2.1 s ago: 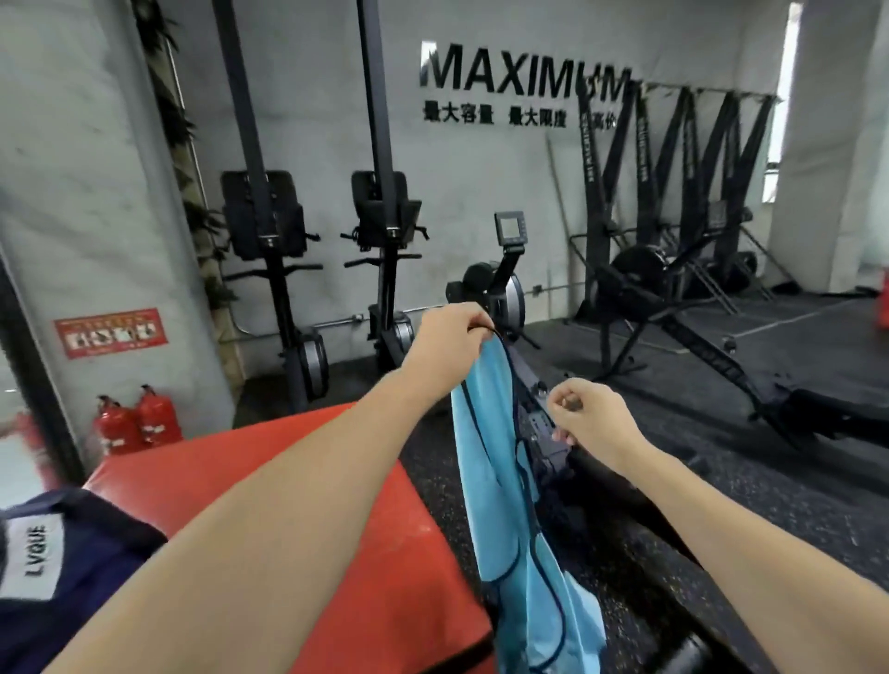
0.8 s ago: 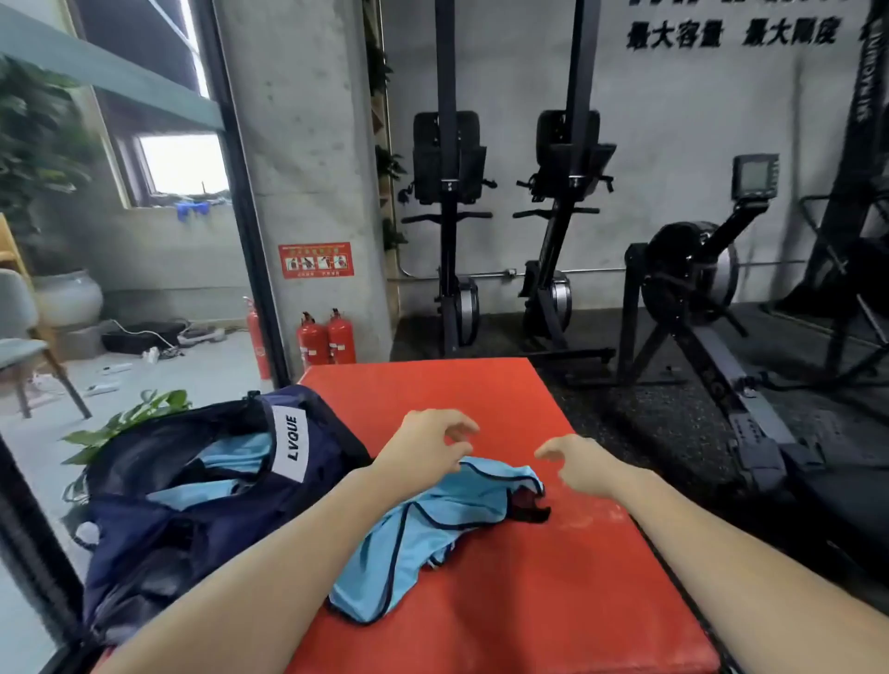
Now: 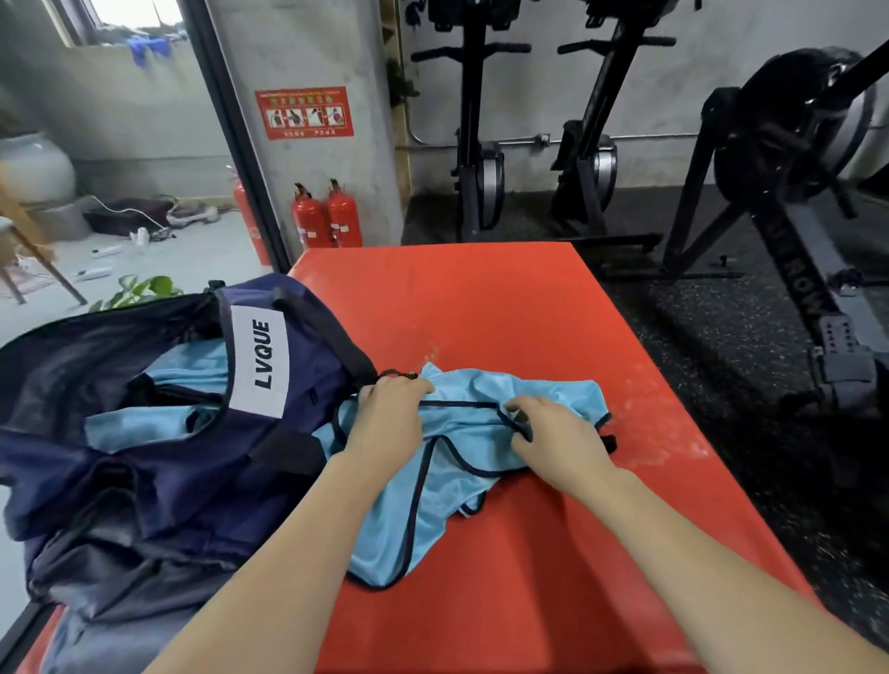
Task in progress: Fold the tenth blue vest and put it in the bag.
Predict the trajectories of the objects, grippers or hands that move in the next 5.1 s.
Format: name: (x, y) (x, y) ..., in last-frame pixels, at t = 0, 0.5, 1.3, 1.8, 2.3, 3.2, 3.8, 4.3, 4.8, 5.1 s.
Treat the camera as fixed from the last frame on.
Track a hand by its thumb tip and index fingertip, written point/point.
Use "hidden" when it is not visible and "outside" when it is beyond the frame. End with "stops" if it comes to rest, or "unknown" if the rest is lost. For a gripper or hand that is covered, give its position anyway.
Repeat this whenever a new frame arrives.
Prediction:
light blue vest with black trim: (451, 452) (448, 452) (464, 460) (500, 475) (511, 563) (491, 496) (512, 528) (518, 539) (514, 538) (521, 523)
left hand: (409, 409)/(431, 380) (395, 387)/(418, 376) (464, 432)/(475, 428) (392, 455)/(406, 443) (358, 639)/(380, 628) (384, 401)/(406, 390) (353, 426)/(390, 406) (349, 611)/(386, 610) (405, 627)/(392, 596) (354, 571)/(374, 560)
right hand: (520, 433)/(507, 403) (584, 417)/(567, 394) (556, 415)/(541, 412) (686, 433)/(675, 426) (716, 573)/(695, 563) (544, 440)/(540, 414) (597, 450)/(586, 444) (659, 614)/(640, 591) (661, 579)/(660, 580) (683, 570)/(668, 565)

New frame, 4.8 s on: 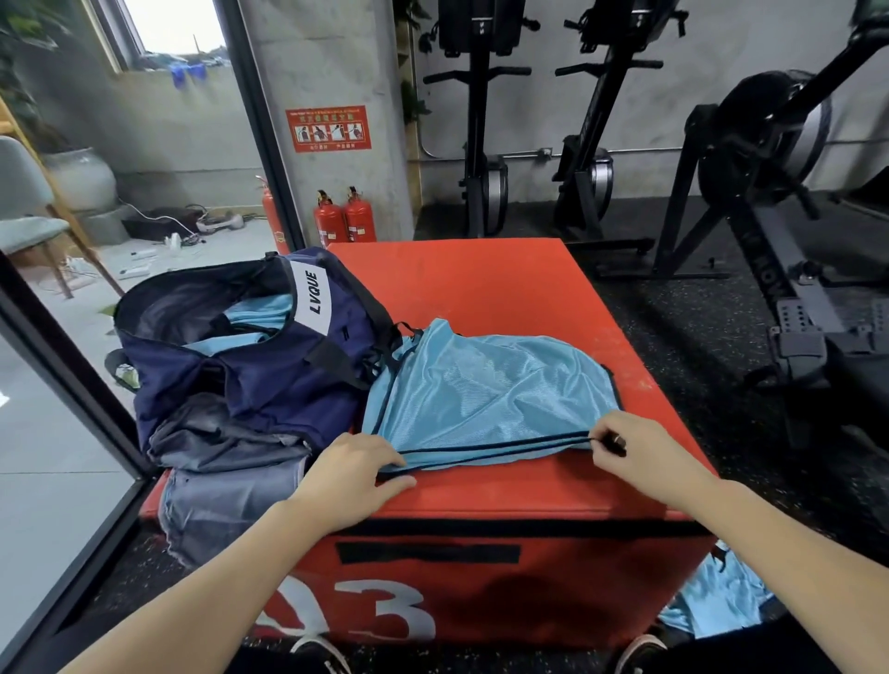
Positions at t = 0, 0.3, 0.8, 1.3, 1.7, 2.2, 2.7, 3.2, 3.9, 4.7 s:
light blue vest with black trim: (486, 397) (491, 394) (523, 268) (577, 131) (540, 246) (513, 353) (509, 363) (520, 204) (530, 301) (569, 482)
left hand: (413, 475)/(404, 465) (377, 448)/(391, 444) (347, 88)/(361, 68) outside outside (385, 271)/(388, 260) (422, 283)/(418, 283) (427, 14)/(422, 27) (382, 343)/(400, 332) (399, 442)/(416, 443)
right hand: (598, 452)/(596, 450) (617, 451)/(605, 446) (787, 97)/(775, 89) outside outside (644, 248)/(641, 241) (602, 286)/(607, 288) (655, 21)/(654, 38) (685, 374)/(690, 363) (775, 456)/(750, 446)

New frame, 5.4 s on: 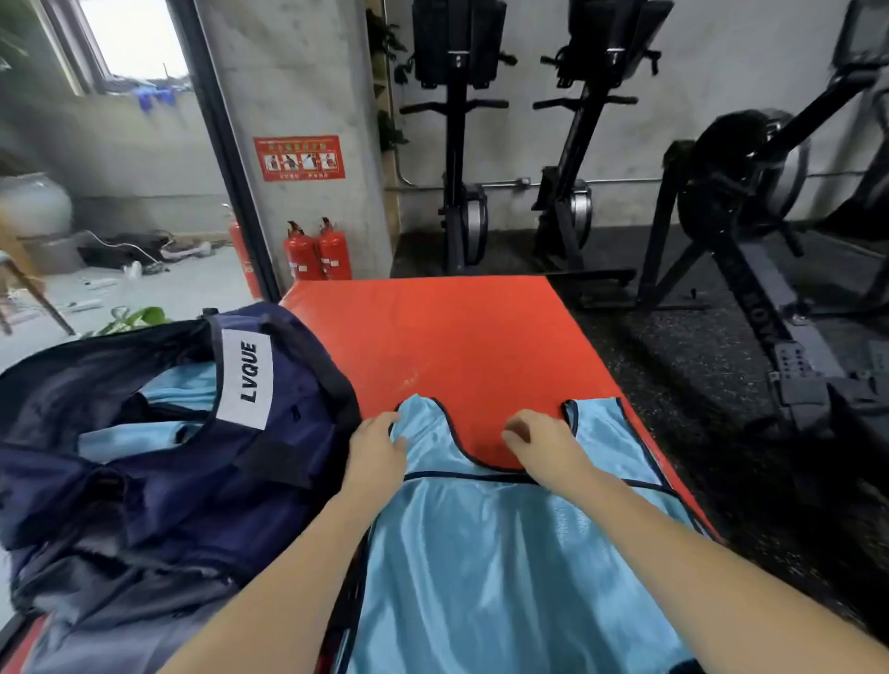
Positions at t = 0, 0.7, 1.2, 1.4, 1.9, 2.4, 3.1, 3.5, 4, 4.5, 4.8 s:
light blue vest with black trim: (507, 556) (501, 536) (500, 539) (506, 541) (524, 540) (523, 552) (535, 564) (536, 564) (531, 561) (525, 527) (522, 504)
left hand: (399, 442)/(402, 425) (397, 389)/(401, 379) (394, 410)/(394, 403) (397, 406)/(399, 397) (470, 410)/(441, 384) (453, 433)/(423, 403) (414, 491)/(411, 474) (400, 476)/(410, 478) (392, 474)/(391, 483) (391, 438)/(392, 436) (386, 397)/(392, 396)
right hand: (505, 436)/(505, 433) (445, 390)/(435, 380) (443, 420)/(443, 394) (468, 420)/(467, 402) (571, 423)/(565, 404) (560, 426)/(563, 407) (660, 502)/(651, 487) (661, 493)/(665, 490) (656, 475)/(652, 473) (624, 442)/(629, 446) (624, 403)/(633, 410)

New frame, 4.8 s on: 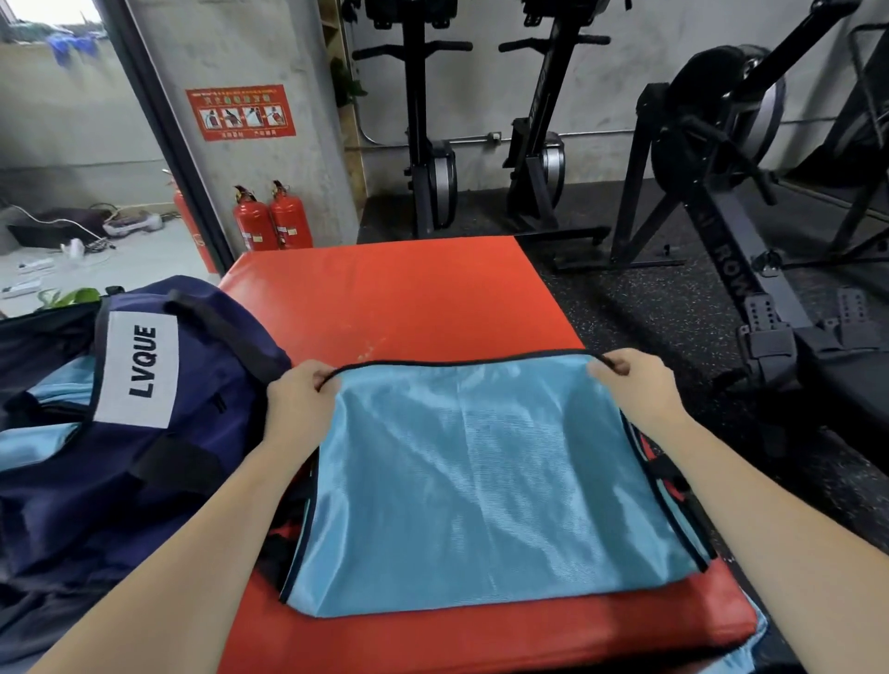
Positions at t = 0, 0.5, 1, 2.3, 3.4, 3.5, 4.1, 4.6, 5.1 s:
light blue vest with black trim: (483, 484) (479, 476) (480, 474) (493, 454) (467, 475) (454, 499) (459, 501) (452, 512) (473, 608)
left hand: (331, 377)/(337, 375) (338, 379)/(330, 372) (467, 505)/(443, 458) (376, 508)/(347, 468) (311, 534)/(327, 480) (284, 554)/(308, 504) outside/(372, 609) outside/(369, 645) (335, 616)/(322, 634)
right hand: (592, 368)/(601, 376) (579, 367)/(592, 375) (537, 495)/(539, 451) (652, 552)/(642, 544) (365, 593)/(378, 579) (314, 627)/(335, 617) (621, 623)/(597, 576) (605, 601)/(607, 594) (621, 601)/(643, 615)

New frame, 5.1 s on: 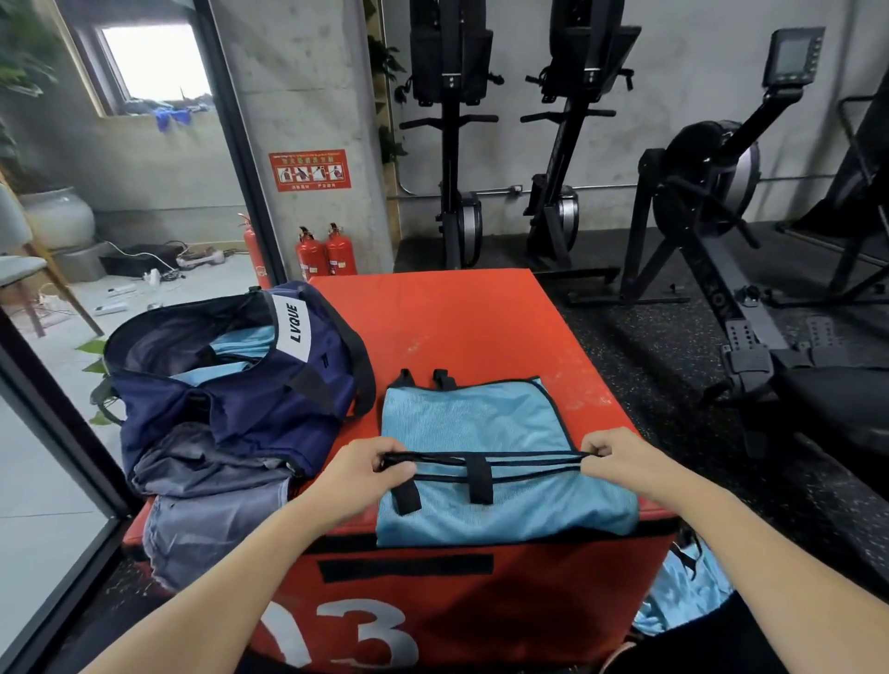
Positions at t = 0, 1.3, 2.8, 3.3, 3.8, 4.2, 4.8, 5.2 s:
light blue vest with black trim: (493, 466) (471, 435) (479, 439) (477, 437) (477, 436) (477, 435) (495, 416) (491, 414)
left hand: (411, 466)/(403, 475) (415, 404)/(398, 378) (408, 384)/(407, 392) (388, 395)/(406, 400) (407, 388)/(400, 393) (488, 383)/(456, 367) (487, 385)/(478, 366) (470, 418)/(460, 389)
right hand: (584, 467)/(597, 473) (443, 392)/(454, 383) (521, 384)/(520, 385) (520, 381)/(515, 381) (519, 383)/(514, 384) (545, 420)/(552, 421) (505, 405)/(501, 389) (511, 410)/(517, 389)

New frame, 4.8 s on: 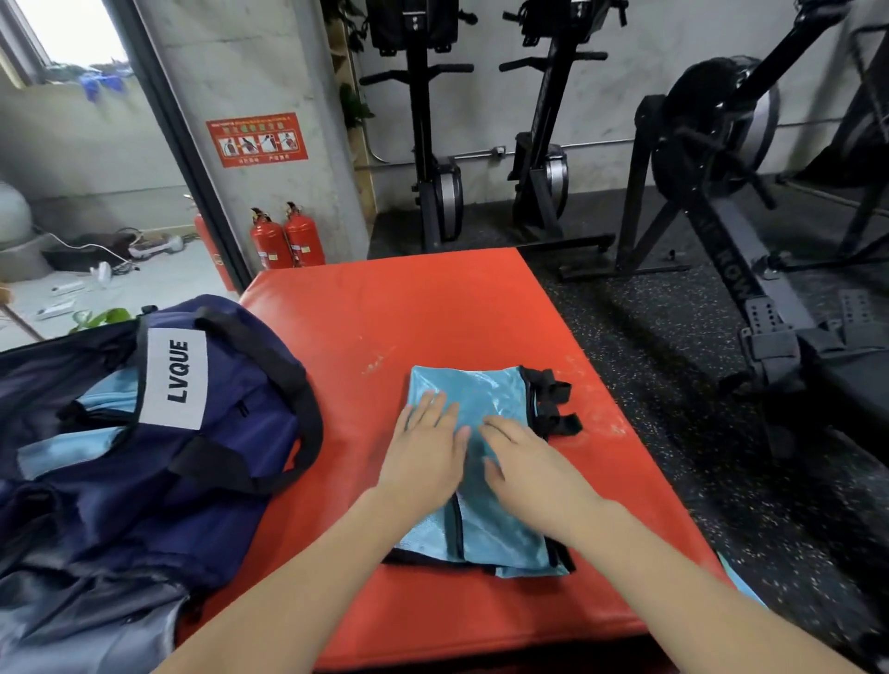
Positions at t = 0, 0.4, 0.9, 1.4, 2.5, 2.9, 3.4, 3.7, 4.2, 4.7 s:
light blue vest with black trim: (476, 470) (470, 467) (465, 474) (459, 476) (466, 514) (463, 482) (467, 486) (472, 484) (467, 481) (468, 470)
left hand: (463, 427)/(452, 397) (441, 481)/(430, 430) (405, 571)/(414, 535) (424, 567)/(411, 536) (409, 475)/(394, 513) (399, 447)/(389, 477) (388, 488)/(385, 444) (414, 469)/(439, 449) (390, 459)/(423, 445) (429, 515)/(437, 501)
right hand: (488, 459)/(483, 430) (496, 468)/(504, 425) (520, 582)/(515, 555) (516, 562)/(532, 568) (511, 460)/(508, 449) (490, 414)/(496, 411) (480, 422)/(502, 421) (473, 422)/(495, 409) (477, 476)/(521, 505) (465, 498)/(476, 489)

